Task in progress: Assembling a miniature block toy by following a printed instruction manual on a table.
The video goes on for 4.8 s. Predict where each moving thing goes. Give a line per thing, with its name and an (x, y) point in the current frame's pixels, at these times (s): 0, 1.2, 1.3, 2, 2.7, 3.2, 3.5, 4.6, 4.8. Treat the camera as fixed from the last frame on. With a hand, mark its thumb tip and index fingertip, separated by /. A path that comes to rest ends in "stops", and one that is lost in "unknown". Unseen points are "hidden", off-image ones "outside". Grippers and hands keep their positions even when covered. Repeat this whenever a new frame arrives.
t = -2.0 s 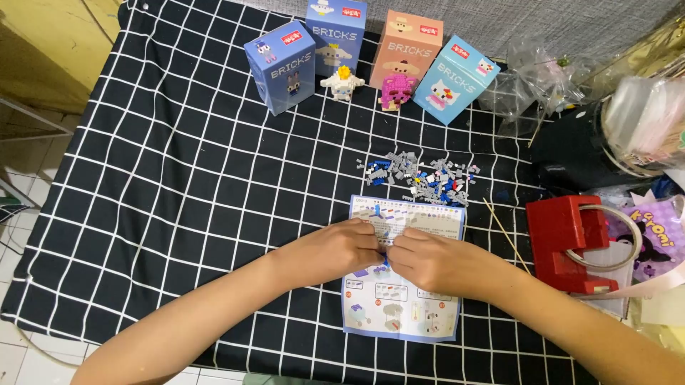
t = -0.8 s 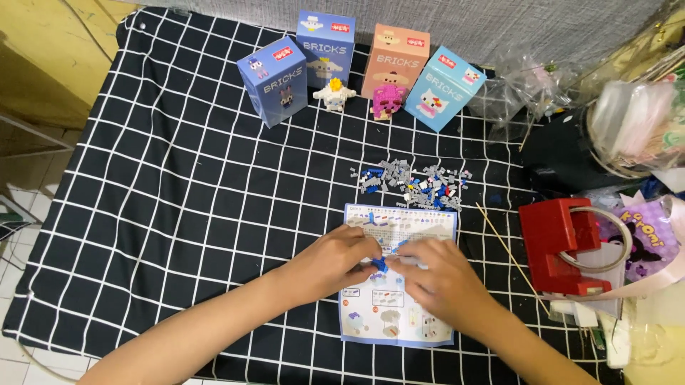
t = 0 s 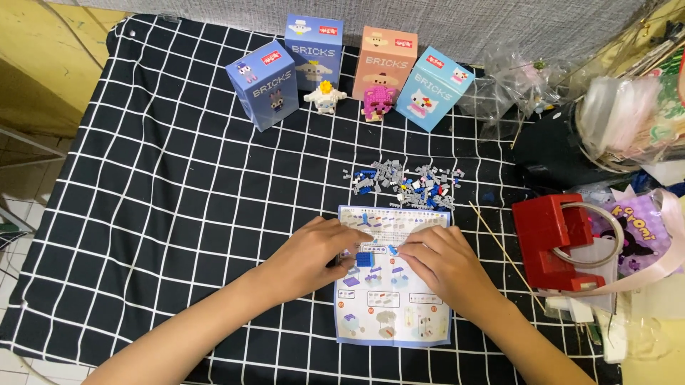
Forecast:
blue brick assembly: (364, 259) (365, 267) (367, 272) (371, 271) (371, 272) (371, 272) (370, 271) (371, 266) (374, 264)
left hand: (352, 260)/(371, 242) (364, 285)/(381, 250) (368, 291)/(382, 250) (365, 281)/(382, 238) (363, 281)/(379, 238) (365, 283)/(378, 239) (364, 282)/(378, 239) (368, 280)/(380, 241) (371, 281)/(383, 240)
right hand: (405, 261)/(399, 250) (401, 272)/(390, 260) (393, 276)/(384, 266) (378, 274)/(373, 267) (376, 280)/(371, 268) (378, 281)/(370, 266) (384, 286)/(371, 265) (379, 273)/(374, 260) (382, 275)/(382, 258)

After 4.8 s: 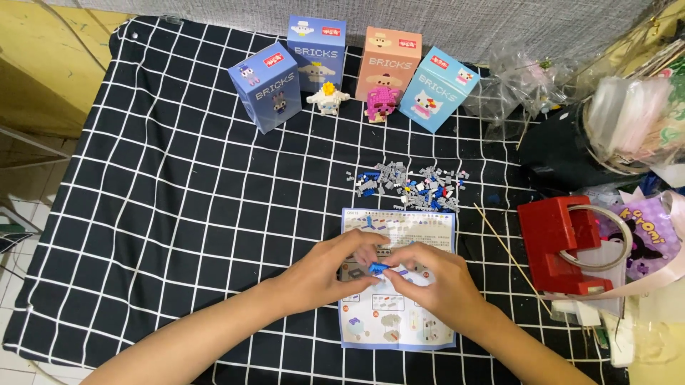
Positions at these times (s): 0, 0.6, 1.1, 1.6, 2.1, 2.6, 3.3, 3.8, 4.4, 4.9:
blue brick assembly: (378, 268) (382, 278) (336, 205) (362, 237) (373, 261) (374, 263) (374, 264) (375, 267) (378, 270) (380, 273)
left hand: (375, 286)/(387, 244) (378, 287)/(381, 263) (332, 210)/(329, 181) (367, 250)/(370, 230) (377, 272)/(383, 255) (378, 274)/(384, 257) (378, 273)/(385, 256) (380, 277)/(387, 260) (379, 279)/(387, 260) (378, 286)/(389, 267)
right hand: (386, 279)/(386, 262) (386, 290)/(399, 279) (382, 245)/(379, 246) (389, 264)/(385, 257) (386, 278)/(390, 267) (389, 276)/(390, 268) (389, 274)/(396, 260) (389, 279)/(406, 264) (389, 278)/(409, 252) (391, 279)/(410, 253)

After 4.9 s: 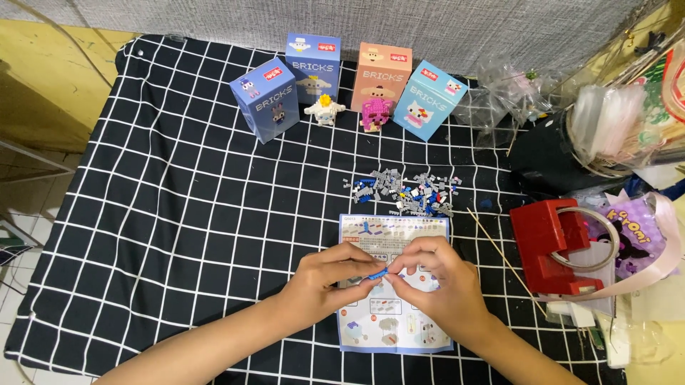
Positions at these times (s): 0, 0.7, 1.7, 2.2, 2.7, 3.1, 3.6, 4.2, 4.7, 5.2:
left hand: (375, 287)/(385, 268) (378, 285)/(387, 264) (379, 287)/(390, 271) (379, 288)/(390, 269) (380, 289)/(382, 276) (380, 294)/(381, 279) (381, 290)/(384, 279) (383, 293)/(381, 283) (382, 293)/(381, 282) (380, 274)/(378, 262)
right hand: (388, 281)/(405, 255) (389, 285)/(402, 264) (389, 286)/(403, 265) (390, 286)/(401, 260) (386, 287)/(400, 268) (386, 290)/(395, 273) (389, 289)/(391, 275) (391, 287)/(397, 270) (389, 290)/(398, 270) (390, 275)/(397, 248)

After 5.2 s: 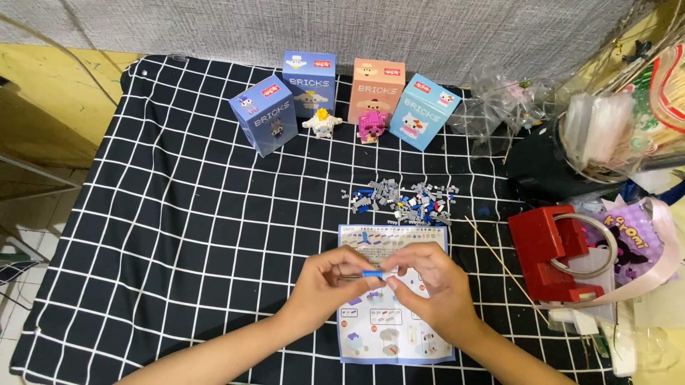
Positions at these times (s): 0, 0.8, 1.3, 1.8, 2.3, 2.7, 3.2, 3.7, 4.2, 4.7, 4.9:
blue brick assembly: (372, 274) (360, 248) (356, 239) (374, 266) (372, 270) (372, 275) (372, 274) (372, 276) (373, 278) (374, 281) (375, 284)
small blue brick: (404, 260) (404, 260) (399, 262) (382, 266) (380, 267) hidden hidden hidden hidden hidden hidden
left hand: (378, 284)/(375, 272) (357, 258)/(358, 252) (354, 251)/(356, 239) (375, 280)/(378, 265) (374, 283)/(377, 265) (375, 286)/(379, 271) (374, 284)/(377, 272) (375, 286)/(377, 273) (376, 289)/(379, 274) (375, 292)/(378, 280) (376, 294)/(378, 279)
right hand: (388, 284)/(393, 258) (421, 263)/(410, 250) (406, 270)/(398, 262) (390, 278)/(380, 270) (386, 273)/(382, 270) (384, 280)/(382, 274) (382, 285)/(380, 270) (384, 282)/(387, 273) (384, 286)/(391, 277) (381, 290)/(391, 281) (383, 291)/(388, 275)

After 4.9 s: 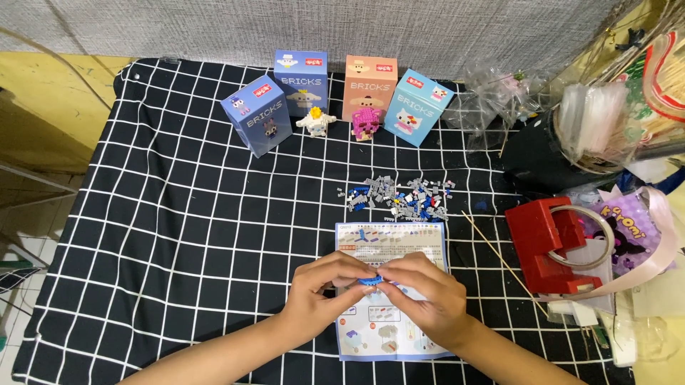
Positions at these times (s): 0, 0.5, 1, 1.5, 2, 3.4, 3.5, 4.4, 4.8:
blue brick assembly: (370, 281) (367, 284) (331, 227) (344, 232) (354, 238) (367, 258) stops
small blue brick: (361, 233) (361, 233) (361, 233) hidden hidden hidden hidden hidden (388, 253)
left hand: (371, 291)/(374, 277) (372, 290)/(372, 281) (335, 233)/(337, 221) (348, 239)/(348, 222) (353, 246)/(357, 231) (368, 270)/(370, 258) (368, 272)/(370, 258) stops
right hand: (379, 288)/(383, 272) (379, 288)/(378, 279) (406, 233)/(397, 222) (373, 255)/(366, 245) (387, 253)/(378, 249) (381, 261)/(377, 256) (380, 261)/(377, 256) (380, 269)/(378, 260) (391, 259)/(401, 243)

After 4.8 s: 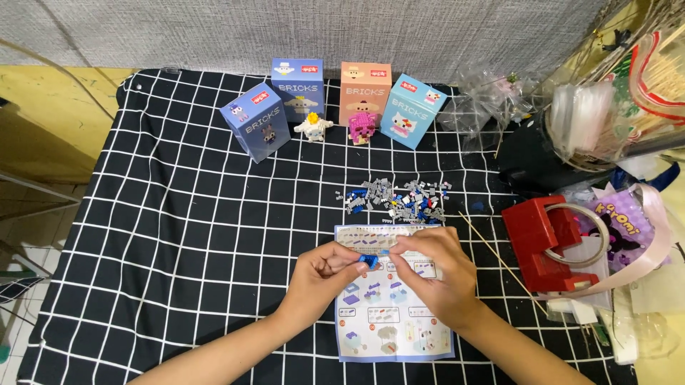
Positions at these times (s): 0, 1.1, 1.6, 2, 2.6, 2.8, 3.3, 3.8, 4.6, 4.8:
blue brick assembly: (368, 261) (368, 271) (367, 272) (370, 271) (369, 274) (368, 272) (367, 270) (366, 256) (376, 249) (372, 252)
left hand: (364, 270)/(363, 262) (368, 280)/(370, 268) (367, 280)/(371, 269) (366, 280)/(372, 263) (368, 282)/(372, 272) (367, 280)/(371, 269) (368, 277)/(374, 267) (366, 266)/(368, 252) (377, 260)/(375, 235) (372, 272)/(379, 238)
right hand: (388, 259)/(397, 243) (371, 276)/(382, 258) (371, 280)/(380, 262) (373, 281)/(378, 266) (372, 282)/(373, 271) (373, 281)/(374, 270) (373, 278)/(374, 268) (375, 264)/(367, 254) (385, 253)/(376, 236) (384, 251)/(375, 242)

